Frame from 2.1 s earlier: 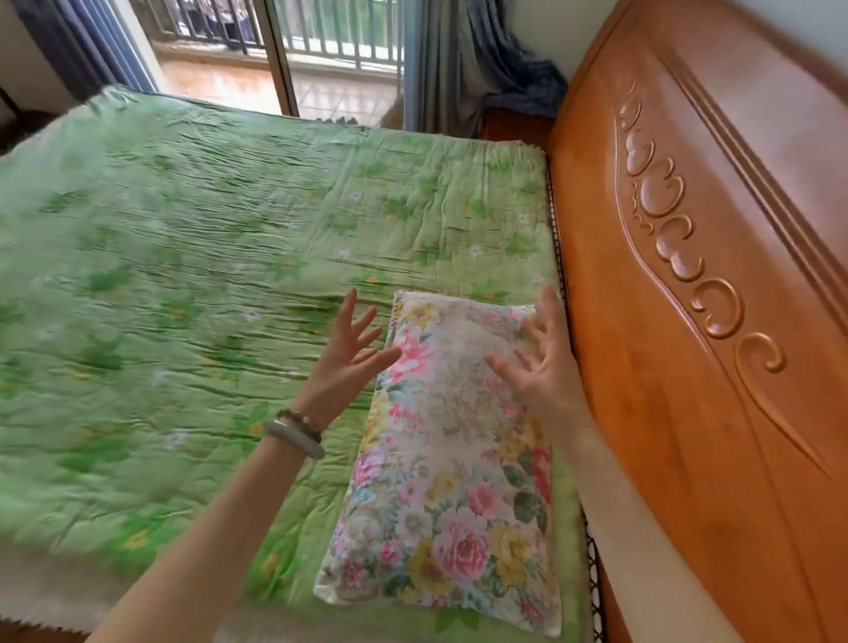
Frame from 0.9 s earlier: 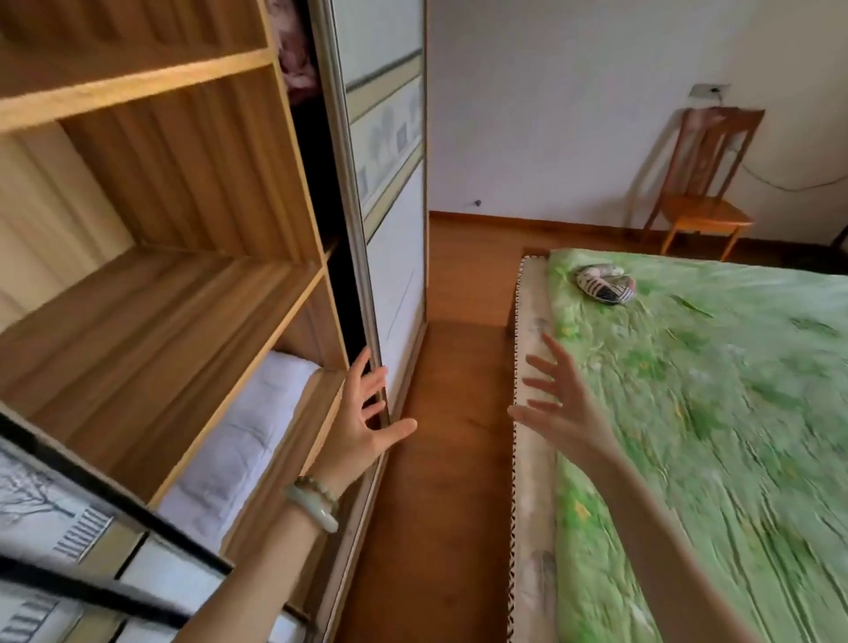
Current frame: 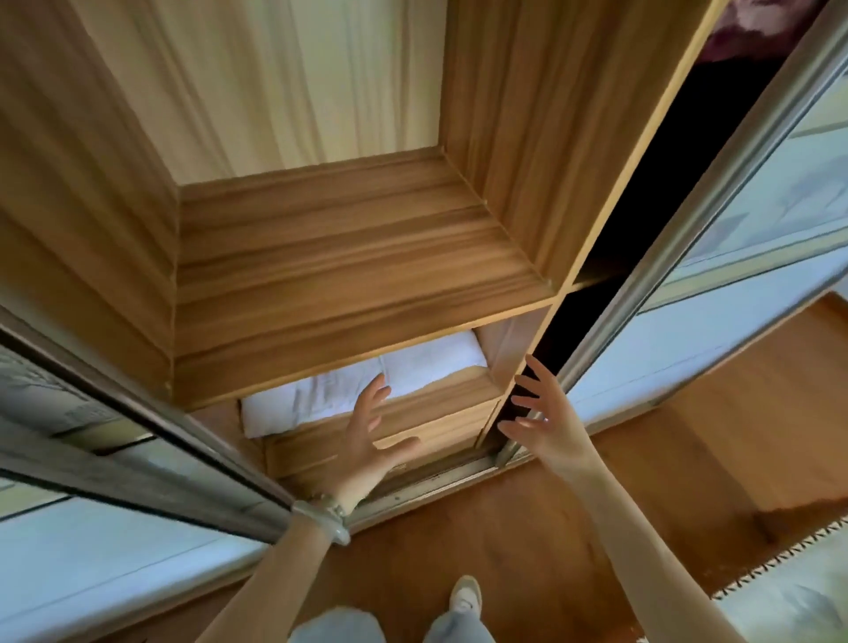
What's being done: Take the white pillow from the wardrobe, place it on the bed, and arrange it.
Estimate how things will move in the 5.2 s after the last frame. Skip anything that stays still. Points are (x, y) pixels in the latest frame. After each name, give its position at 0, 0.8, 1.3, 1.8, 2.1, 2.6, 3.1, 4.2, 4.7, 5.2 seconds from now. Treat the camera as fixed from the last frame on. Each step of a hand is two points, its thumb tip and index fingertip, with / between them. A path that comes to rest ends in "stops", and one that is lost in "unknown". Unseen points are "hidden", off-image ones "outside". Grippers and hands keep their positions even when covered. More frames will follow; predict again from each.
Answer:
white pillow: (364, 382) (364, 382) (358, 365) (361, 378) (381, 402) (404, 457) (405, 448) (476, 457) (724, 490) outside
left hand: (426, 444)/(391, 379) (352, 443)/(337, 410) (335, 432)/(334, 410) (341, 439)/(348, 431) (351, 477)/(358, 477) (377, 527)/(368, 538) (406, 453)/(399, 441) (451, 401)/(433, 376) (622, 446)/(606, 414) outside
right hand: (498, 425)/(523, 358) (440, 404)/(433, 374) (433, 384)/(419, 367) (445, 399)/(435, 394) (471, 438)/(456, 433) (489, 476)/(514, 458) (484, 452)/(486, 460) (570, 480)/(584, 473) outside outside

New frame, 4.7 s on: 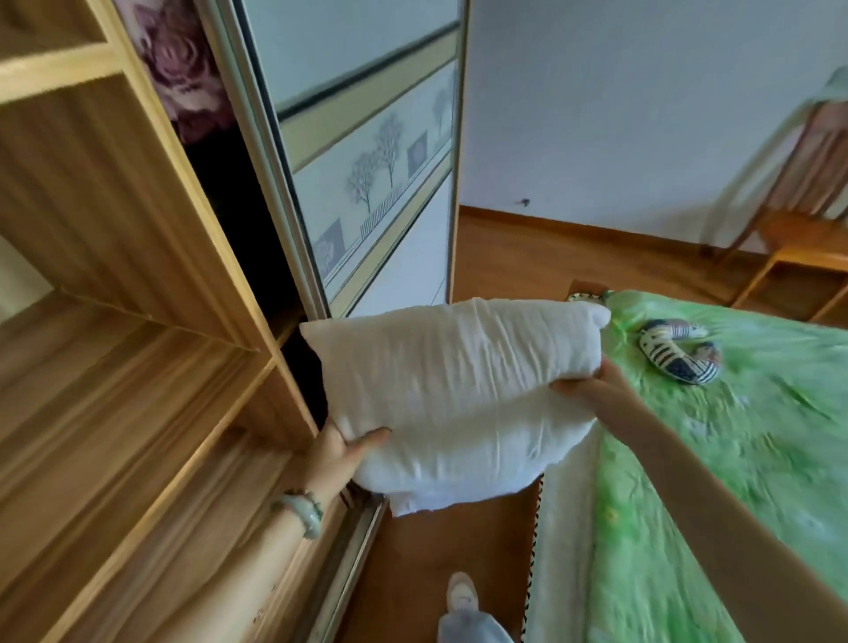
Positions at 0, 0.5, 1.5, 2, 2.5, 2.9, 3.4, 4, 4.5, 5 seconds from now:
white pillow: (457, 411) (549, 284) (595, 114) (625, 88) (671, 65) (709, 59) (815, 76) outside outside outside
left hand: (391, 435)/(373, 416) (477, 221)/(459, 212) (556, 80)/(548, 79) (600, 62)/(594, 60) (658, 50)/(655, 47) (717, 46)/(720, 47) (831, 67)/(840, 61) outside outside outside
right hand: (549, 387)/(556, 362) (635, 232)/(646, 218) (659, 91)/(676, 89) (686, 62)/(702, 63) (728, 55)/(748, 53) (765, 65)/(787, 64) outside outside outside outside

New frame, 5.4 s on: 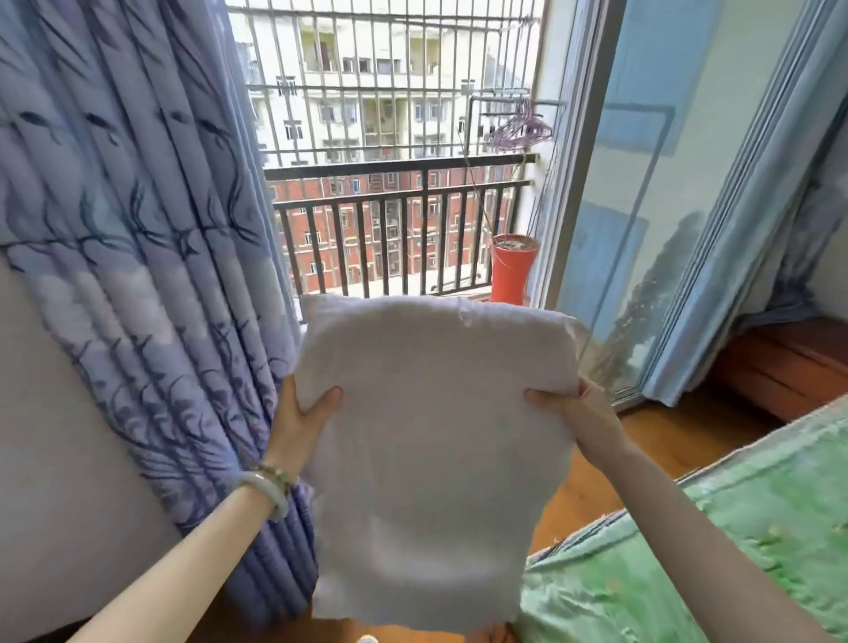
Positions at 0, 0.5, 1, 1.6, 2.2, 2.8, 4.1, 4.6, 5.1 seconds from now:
white pillow: (435, 457) (489, 363) (582, 336) (692, 297) (798, 272) outside outside outside outside
left hand: (340, 390)/(321, 371) (436, 280)/(429, 266) (551, 260)/(548, 249) (667, 239)/(666, 234) (773, 229)/(774, 220) outside outside outside outside
right hand: (525, 400)/(532, 376) (543, 313)/(566, 311) (650, 304)/(666, 300) (758, 278)/(778, 277) outside outside outside outside outside

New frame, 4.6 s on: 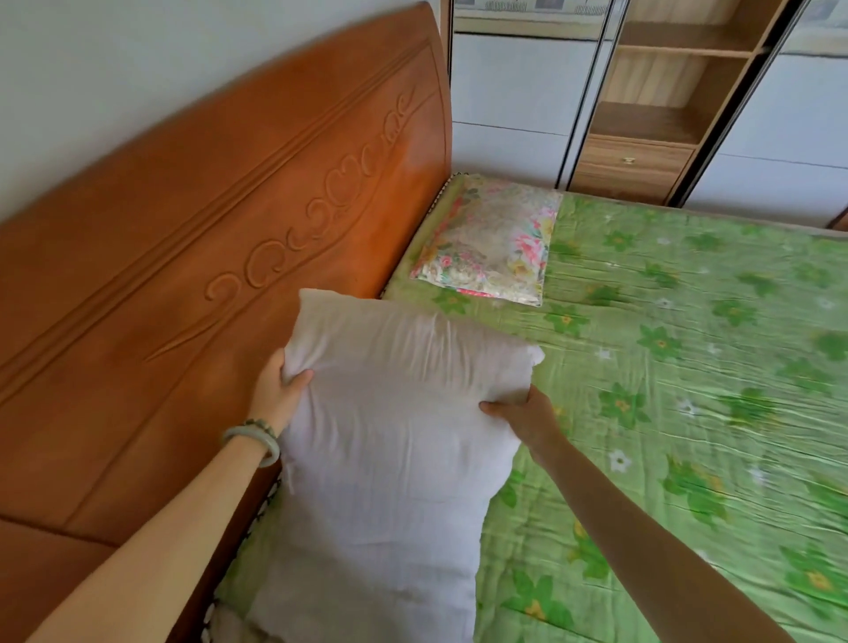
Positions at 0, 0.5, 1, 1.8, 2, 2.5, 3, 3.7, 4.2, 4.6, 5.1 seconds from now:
white pillow: (391, 477) (419, 404) (428, 407) (434, 394) (434, 385) (434, 385) (423, 400) (412, 423) (411, 434) stops
left hand: (310, 370)/(298, 352) (375, 320)/(362, 308) (396, 319)/(386, 323) (392, 301)/(386, 305) (427, 303)/(427, 296) (443, 329)/(441, 319) (370, 342)/(369, 352) (344, 381)/(343, 390) (339, 430)/(333, 444) (331, 492)/(320, 501) (300, 529)/(288, 534)
right hand: (476, 409)/(495, 388) (491, 350)/(505, 346) (486, 359)/(496, 359) (515, 329)/(526, 334) (471, 316)/(478, 309) (457, 339)/(460, 326) (508, 380)/(511, 384) (499, 415)/(499, 419) (483, 466)/(484, 471) (459, 515)/(464, 522) (435, 579)/(445, 579)

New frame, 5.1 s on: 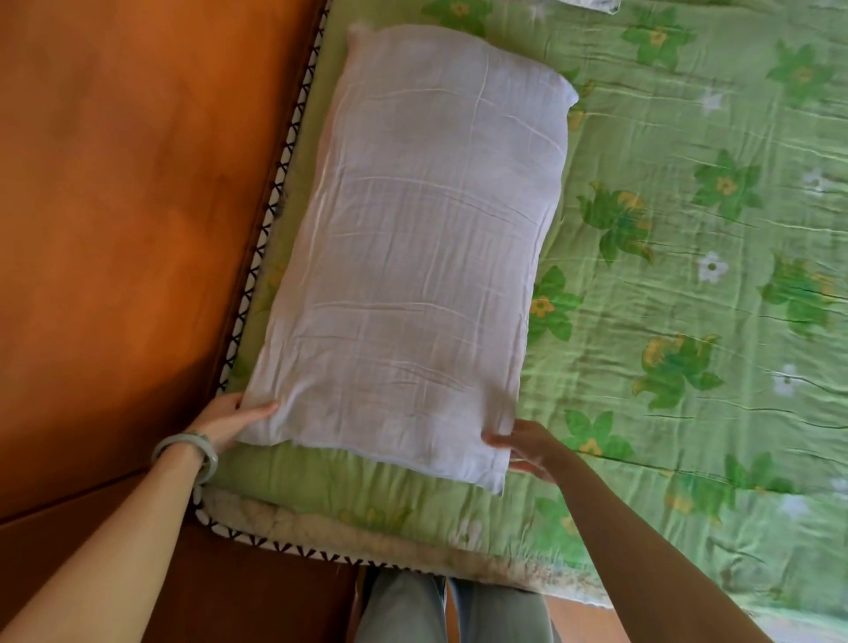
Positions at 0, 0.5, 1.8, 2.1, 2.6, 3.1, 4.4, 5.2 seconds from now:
left hand: (285, 405)/(271, 403) (254, 431)/(243, 425) (372, 412)/(374, 379) (376, 406)/(369, 366) (407, 300)/(399, 254) (424, 222)/(411, 168) (434, 94)/(423, 54) (452, 66)/(454, 22)
right hand: (478, 442)/(486, 433) (500, 496)/(500, 484) (392, 427)/(391, 390) (411, 414)/(416, 371) (427, 310)/(445, 270) (443, 209)/(469, 164) (455, 96)/(477, 64) (447, 41)/outside

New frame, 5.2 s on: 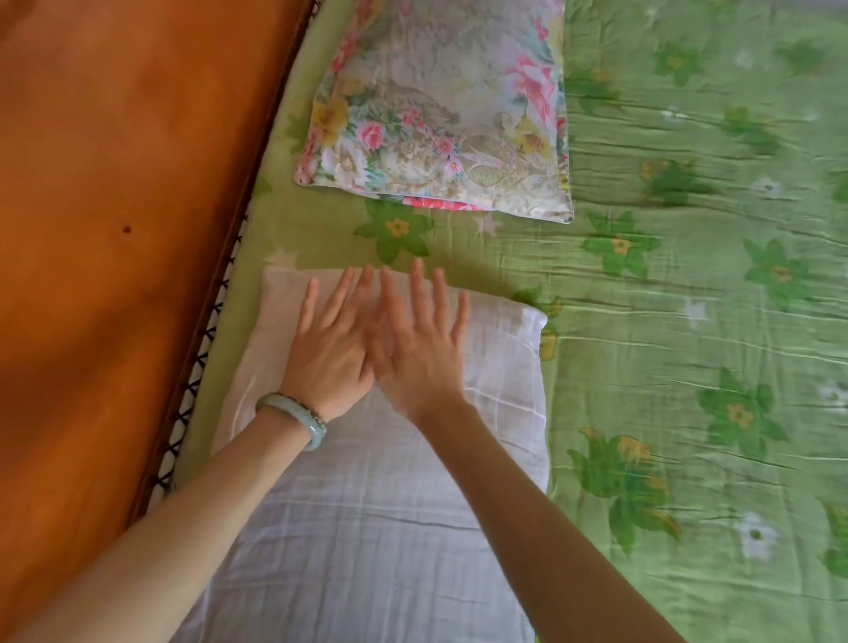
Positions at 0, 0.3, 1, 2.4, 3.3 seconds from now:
left hand: (388, 337)/(387, 283) (358, 367)/(355, 320) (361, 476)/(350, 418) outside outside
right hand: (377, 323)/(390, 268) (412, 367)/(423, 319) (378, 506)/(385, 450) outside outside

